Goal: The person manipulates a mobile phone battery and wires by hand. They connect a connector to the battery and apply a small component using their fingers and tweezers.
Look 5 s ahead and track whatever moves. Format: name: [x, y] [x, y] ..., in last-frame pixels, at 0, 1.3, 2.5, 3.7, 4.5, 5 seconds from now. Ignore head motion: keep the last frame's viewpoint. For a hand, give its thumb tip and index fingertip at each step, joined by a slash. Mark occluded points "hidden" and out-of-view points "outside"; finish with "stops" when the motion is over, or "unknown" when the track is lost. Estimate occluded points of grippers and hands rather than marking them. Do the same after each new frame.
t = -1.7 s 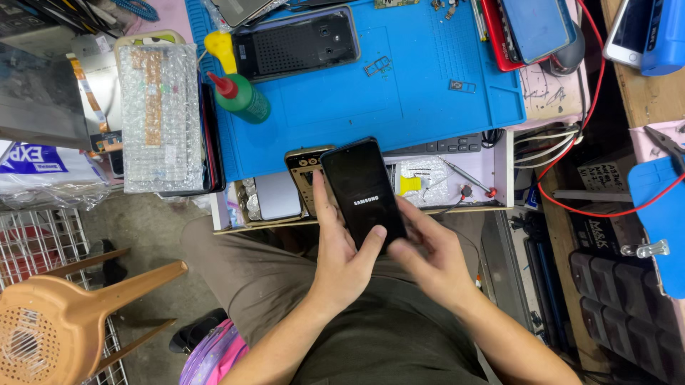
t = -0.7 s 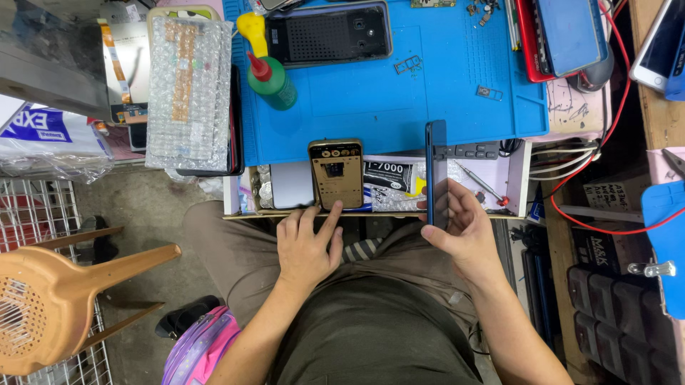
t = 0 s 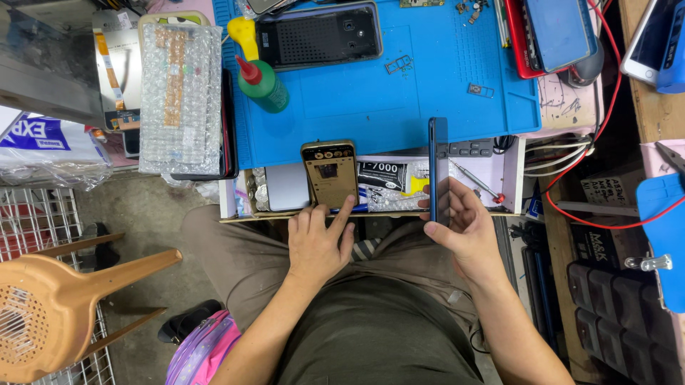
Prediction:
left hand: [349, 225]/[351, 196] [355, 228]/[353, 201] [350, 225]/[345, 198] [324, 224]/[320, 199] [334, 223]/[333, 199] [351, 225]/[351, 200]

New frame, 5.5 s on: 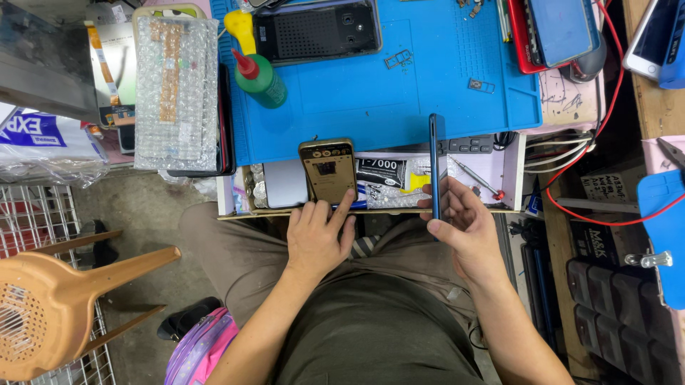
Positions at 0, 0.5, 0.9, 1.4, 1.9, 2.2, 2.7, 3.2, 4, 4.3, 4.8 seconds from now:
Samsung smartphone: [437, 169] [434, 171] [422, 162] [437, 139] [453, 129] [462, 134] [485, 175] [489, 211] [487, 240] [485, 246] [483, 236]
blue phone back cover: hidden hidden hidden [416, 161] [413, 157] [420, 179] [448, 260] [454, 286] [449, 303] stops
left hand: [350, 217]/[352, 188] [351, 213]/[355, 186] [421, 182]/[399, 117] [416, 174]/[397, 90] [413, 159]/[380, 87] [423, 194]/[380, 110] [429, 300]/[381, 200] [437, 330]/[410, 217] [430, 357]/[411, 245] [429, 358]/[409, 245] [430, 357]/[402, 237]
right hand: [431, 222]/[441, 176] [425, 225]/[440, 175] [417, 227]/[433, 164] [438, 201]/[440, 143] [494, 171]/[446, 150] [470, 194]/[457, 152] [479, 246]/[477, 186] [489, 270]/[477, 217] [491, 288]/[481, 250] [487, 291]/[478, 264] [484, 286]/[471, 245]

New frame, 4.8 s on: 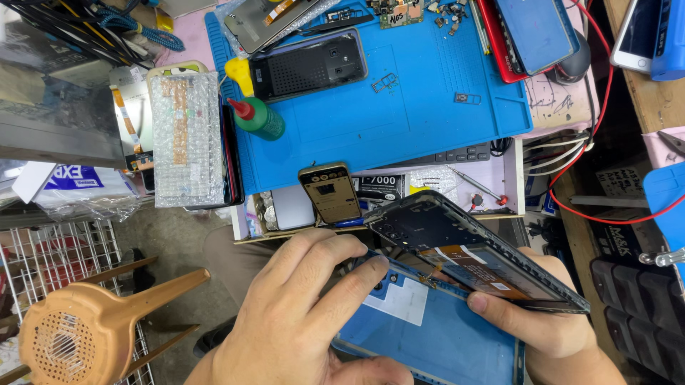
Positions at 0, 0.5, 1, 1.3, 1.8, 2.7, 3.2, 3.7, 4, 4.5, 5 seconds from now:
Samsung smartphone: [476, 252] [468, 238] [464, 230] [460, 223] [452, 209] [447, 220] [476, 193] [487, 199] [490, 199] [481, 205] [523, 191]
blue phone back cover: [431, 325] [428, 313] [424, 302] [420, 284] [404, 246] [414, 256] [441, 273] [456, 278] [461, 281] [448, 282] [484, 264]
small silvery strip: hidden hidden hidden hidden hidden hidden [350, 163] [367, 124] [365, 132] [359, 133] [359, 133]
left hand: [406, 383]/[376, 268] [383, 299]/[379, 241] [387, 249]/[395, 234] [383, 232]/[387, 207] [371, 234]/[362, 189] [382, 212]/[373, 202] [335, 175]/[327, 172] [355, 132]/[346, 135] [350, 131]/[347, 131] [361, 158]/[358, 146] [314, 176]/[320, 163]
right hand: [480, 304]/[465, 262] [472, 290]/[458, 248] [466, 279]/[449, 246] [461, 266]/[447, 233] [447, 243]/[441, 209] [449, 249]/[443, 212] [470, 257]/[473, 191] [486, 263]/[483, 211] [490, 261]/[483, 213] [480, 263]/[478, 204] [508, 253]/[524, 189]

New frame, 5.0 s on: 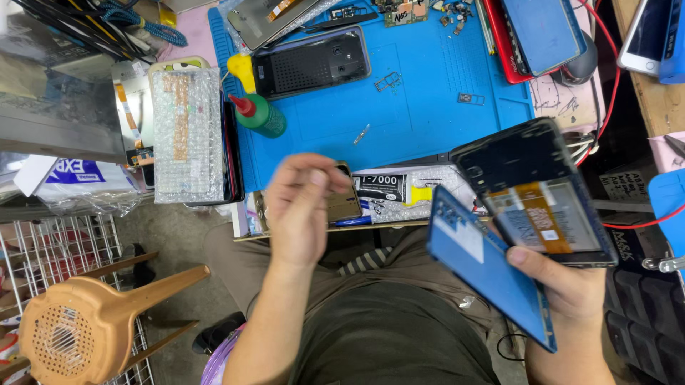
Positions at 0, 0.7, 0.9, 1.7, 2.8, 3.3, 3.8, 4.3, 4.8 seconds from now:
Samsung smartphone: [532, 195] [493, 211] [492, 210] [482, 224] [473, 235] [470, 235] [462, 219] [456, 206] [453, 212]
blue phone back cover: [491, 267] [461, 285] [459, 283] [454, 298] [453, 273] [449, 274] [441, 265] stops
left hand: [322, 176]/[328, 163] [377, 216]/[410, 197] [379, 221]/[414, 205] [359, 235]/[403, 222] [420, 218]/[420, 202] [421, 219]/[415, 201] [406, 219]/[410, 209] [404, 213]/[410, 210] [418, 218]/[415, 203]
right hand: [516, 256]/[533, 192] [484, 269]/[481, 212] [482, 266]/[479, 212] [474, 275]/[465, 232] [473, 255]/[472, 216] [466, 256]/[463, 216] [455, 247]/[451, 209] [446, 242]/[438, 216] [447, 245]/[441, 213]

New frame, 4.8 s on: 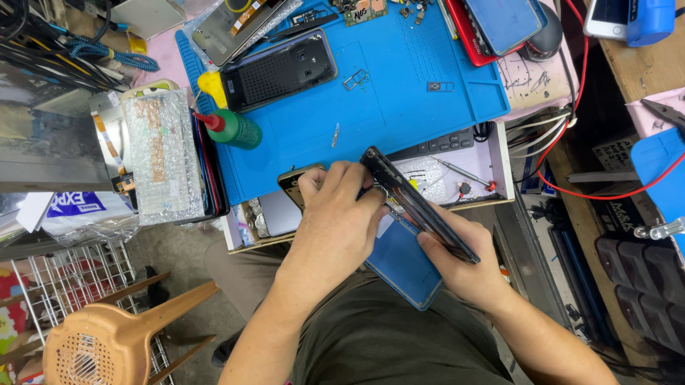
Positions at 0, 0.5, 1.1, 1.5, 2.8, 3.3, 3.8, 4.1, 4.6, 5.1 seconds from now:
Samsung smartphone: [418, 204] [430, 152] [405, 132] [405, 128] [431, 122] [410, 115] stops
blue phone back cover: [402, 256] [394, 196] [379, 160] [376, 172] [431, 122] [410, 115] stops
tiny dark blue component: hidden hidden hidden hidden hidden hidden [358, 224] [367, 241] [374, 258] [374, 265]
left hand: [385, 214]/[381, 199] [300, 160]/[298, 160] [293, 159]/[293, 151] [300, 158]/[300, 143] [414, 110]/[438, 89] [328, 176]/[331, 163] [346, 235]/[337, 182] [355, 249]/[343, 210] [368, 260]/[348, 234] [369, 266]/[346, 246]
right hand: [423, 236]/[414, 205] [423, 198]/[425, 166] [405, 172]/[401, 150] [409, 169]/[396, 159] [465, 160]/[460, 140] [413, 212]/[410, 198] [379, 219]/[379, 212] [386, 234]/[391, 228] [388, 252]/[393, 246] [381, 259]/[392, 254]

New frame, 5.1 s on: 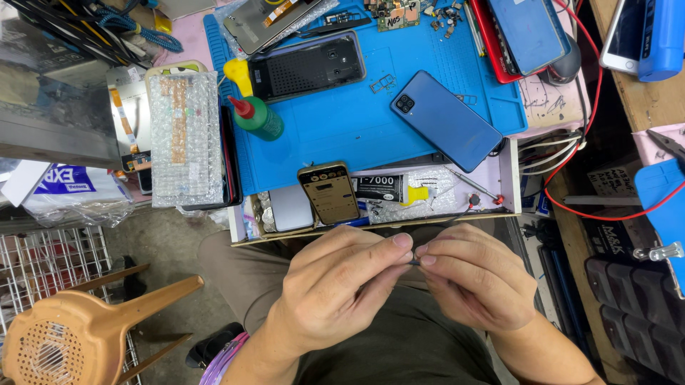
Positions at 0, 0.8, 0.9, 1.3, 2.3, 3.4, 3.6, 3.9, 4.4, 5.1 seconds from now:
left hand: [410, 261]/[401, 236] [404, 267]/[394, 229] [397, 265]/[390, 222] [386, 263]/[381, 230] [399, 258]/[395, 257] [394, 263]/[389, 262] [382, 249]/[383, 238] [407, 275]/[401, 247] [413, 263]/[406, 253] [409, 263]/[402, 250]
right hand: [416, 257]/[431, 251] [419, 267]/[429, 257] [419, 265]/[430, 256] [429, 260]/[436, 253] [418, 264]/[426, 258] [434, 264]/[435, 254] stops

